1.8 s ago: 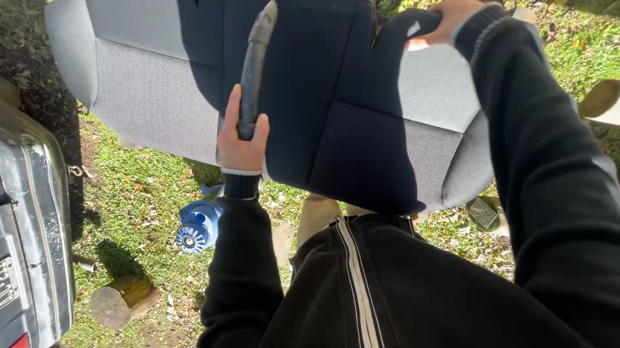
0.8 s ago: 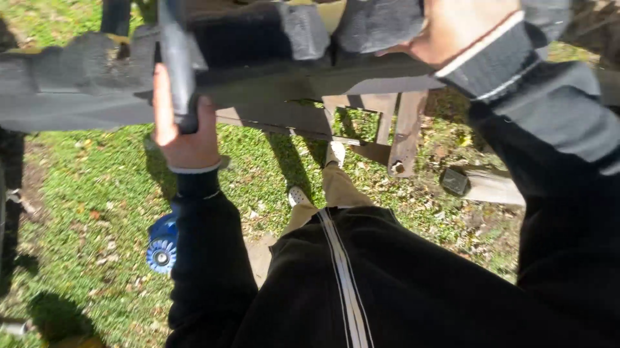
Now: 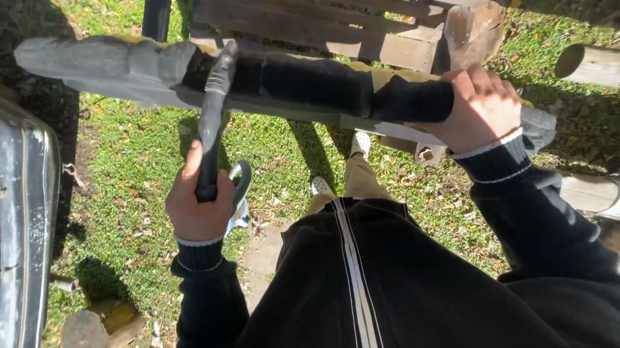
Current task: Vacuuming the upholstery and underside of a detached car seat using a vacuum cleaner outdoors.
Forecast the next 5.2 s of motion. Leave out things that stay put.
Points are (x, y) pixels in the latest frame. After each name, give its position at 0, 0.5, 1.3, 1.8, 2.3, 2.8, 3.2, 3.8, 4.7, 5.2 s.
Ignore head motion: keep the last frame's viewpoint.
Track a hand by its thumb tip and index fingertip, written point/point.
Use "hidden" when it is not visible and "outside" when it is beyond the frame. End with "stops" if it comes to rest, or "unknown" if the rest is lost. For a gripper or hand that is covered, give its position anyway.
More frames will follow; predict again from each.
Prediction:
grey car seat cushion with yellow foam underside: (286, 85) (284, 88) (302, 86) (311, 73) (312, 85) (309, 89) (309, 91) (316, 79) (323, 101) (328, 83)
black vacuum nozzle with grey hose: (212, 118) (236, 154) (211, 140) (247, 119) (243, 144) (251, 112) (239, 113) (227, 132) (229, 154) (264, 116)
left hand: (220, 177)/(199, 146) (245, 207)/(221, 183) (219, 187)/(203, 156) (230, 177)/(252, 139) (225, 207)/(247, 170) (237, 165)/(255, 133) (233, 163)/(233, 128) (213, 173)/(209, 137) (214, 198)/(214, 166) (261, 164)/(253, 124)
right hand: (404, 108)/(453, 87) (402, 109)/(449, 81) (336, 141)/(358, 67) (293, 117)/(282, 69) (298, 112)/(287, 71) (296, 114)/(286, 76) (297, 119)/(285, 82) (316, 118)/(314, 86) (321, 122)/(327, 95) (323, 127)/(328, 100)

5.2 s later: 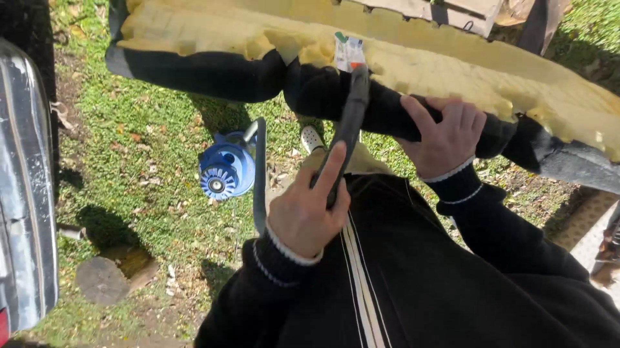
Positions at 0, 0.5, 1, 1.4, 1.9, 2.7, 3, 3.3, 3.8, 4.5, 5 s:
grey car seat cushion with yellow foam underside: (412, 77) (406, 70) (405, 79) (405, 76) (403, 77) (397, 98) (403, 102) (405, 101) (409, 94) stops
black vacuum nozzle with grey hose: (348, 130) (334, 170) (350, 123) (341, 145) (341, 144) (332, 164) (338, 128) (332, 147) (316, 162) (339, 165) (338, 137)
left hand: (338, 184)/(338, 144) (321, 228)/(326, 185) (341, 174)/(345, 135) (328, 207)/(332, 165) (330, 206)/(340, 169) (315, 216)/(330, 196) (315, 190)/(335, 167) (318, 210)/(337, 187) (304, 236)/(322, 204) (317, 233)/(344, 195) (314, 200)/(340, 167)
right hand: (393, 127)/(409, 98) (394, 128)/(403, 96) (389, 131)/(402, 100) (388, 126)/(402, 95) (391, 131)/(396, 95) (379, 124)/(388, 91) (370, 126)/(385, 93) (377, 123)/(386, 90) (379, 124)/(386, 88) (380, 124)/(387, 89) (384, 126)/(388, 91)

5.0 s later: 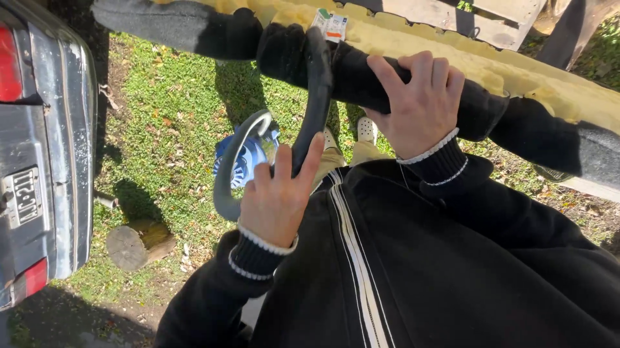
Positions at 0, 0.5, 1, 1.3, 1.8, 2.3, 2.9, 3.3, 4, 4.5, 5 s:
grey car seat cushion with yellow foam underside: (402, 66) (408, 66) (413, 60) (413, 64) (405, 62) (408, 61) (419, 59) (417, 60) (414, 58) (421, 59) (421, 66)
black vacuum nozzle with grey hose: (318, 102) (305, 131) (304, 86) (285, 108) (236, 112) (249, 108) (281, 97) (275, 90) (233, 103) (367, 136) (253, 143)
left hand: (287, 167)/(315, 133) (287, 193)/(297, 168) (297, 153)/(296, 116) (278, 172)/(272, 139) (237, 173)/(215, 137) (250, 163)/(233, 120) (270, 158)/(275, 124) (264, 149)/(270, 105) (237, 165)/(222, 129) (332, 209)/(336, 167) (294, 111)/(273, 87)
right hand: (371, 101)/(375, 59) (374, 91)/(382, 51) (378, 97)/(386, 53) (376, 90)/(387, 53) (380, 89)/(394, 55) (384, 94)/(406, 65) (394, 96)/(411, 57) (383, 96)/(403, 57) (386, 86)/(405, 45) (351, 103)/(411, 18) (349, 99)/(382, 52)

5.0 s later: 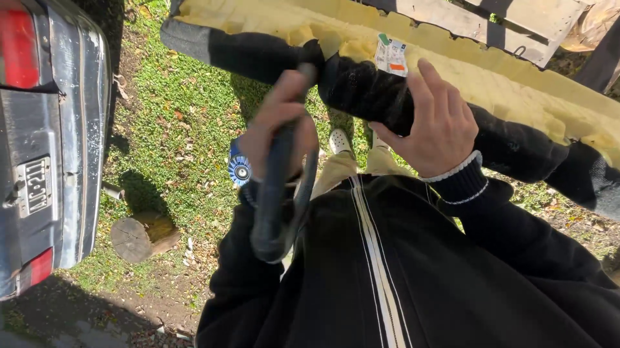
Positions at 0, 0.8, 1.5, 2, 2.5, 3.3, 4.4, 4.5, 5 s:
grey car seat cushion with yellow foam underside: (455, 87) (456, 93) (455, 85) (460, 79) (447, 86) (441, 88) (425, 94) (428, 93) (448, 88)
black vacuum nozzle with grey hose: (278, 164) (206, 120) (251, 140) (246, 154) (211, 156) (256, 158) (159, 132) (184, 133) (293, 162)
left hand: (320, 131)/(302, 109) (242, 58)/(233, 40) (285, 81)/(284, 62) (289, 93)/(291, 81) (211, 92)/(215, 89) (272, 114)/(270, 105) (162, 72)/(133, 65) (201, 75)/(171, 63) (322, 115)/(317, 104)
right hand: (374, 115)/(414, 72) (371, 125)/(392, 90) (369, 123)/(385, 87) (368, 117)/(384, 93) (363, 123)/(383, 95) (372, 120)/(388, 95) (375, 122)/(396, 102) (378, 118)/(399, 100) (384, 117)/(419, 85)

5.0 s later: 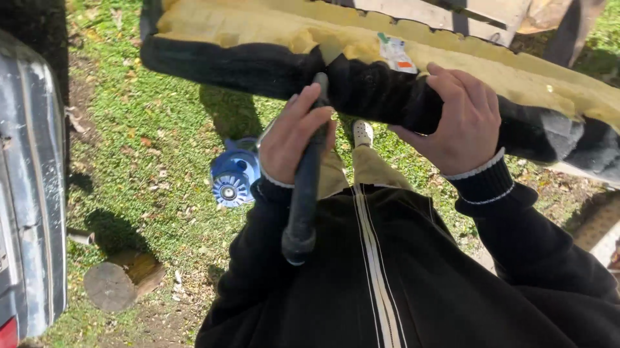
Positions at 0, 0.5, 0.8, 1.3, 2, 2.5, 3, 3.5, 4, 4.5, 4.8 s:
grey car seat cushion with yellow foam underside: (460, 82) (439, 79) (421, 75) (382, 79) (372, 72) (363, 77) (360, 76) (369, 77) (386, 62) (398, 44) (401, 49)
black vacuum nozzle with grey hose: (307, 174) (341, 176) (343, 195) (313, 182) (326, 162) (341, 184) (399, 188) (321, 168) (307, 175) (393, 182) (333, 160)
left hand: (332, 122)/(329, 111) (364, 122)/(367, 107) (368, 161)/(360, 152) (323, 143)/(311, 141) (340, 124)/(328, 126) (347, 144)/(331, 120) (424, 160)/(421, 159) (332, 136)/(328, 129) (317, 126)/(307, 117) (417, 140)/(421, 127) (352, 101)/(349, 85)
right hand: (393, 118)/(432, 82) (510, 105)/(557, 94) (496, 136)/(542, 91) (498, 135)/(538, 90) (488, 124)/(525, 80) (473, 125)/(508, 84) (467, 123)/(502, 80) (467, 124)/(506, 85) (468, 132)/(509, 96) (478, 126)/(516, 100) (479, 125)/(512, 100)

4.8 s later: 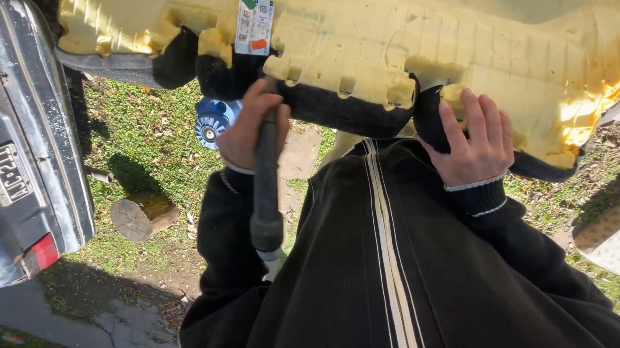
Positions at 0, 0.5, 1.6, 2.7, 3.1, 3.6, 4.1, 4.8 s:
grey car seat cushion with yellow foam underside: (339, 48) (342, 38) (356, 49) (381, 41) (366, 54) (312, 85) (318, 92) (323, 102)
black vacuum nozzle with grey hose: (266, 169) (348, 192) (295, 194) (388, 200) (384, 214) (349, 193) (295, 193) (346, 206)
left hand: (284, 111)/(274, 99) (373, 144)/(371, 136) (313, 144)/(312, 138) (425, 151)/(439, 142) (419, 172)/(429, 164) (381, 164)/(378, 155) (304, 155)/(294, 151) (361, 175)/(357, 180)
right hand: (418, 122)/(444, 101) (419, 125)/(446, 102) (425, 130)/(449, 101) (437, 142)/(464, 137) (428, 141)/(462, 135) (423, 146)/(458, 119) (427, 147)/(468, 120) (432, 157)/(460, 118)

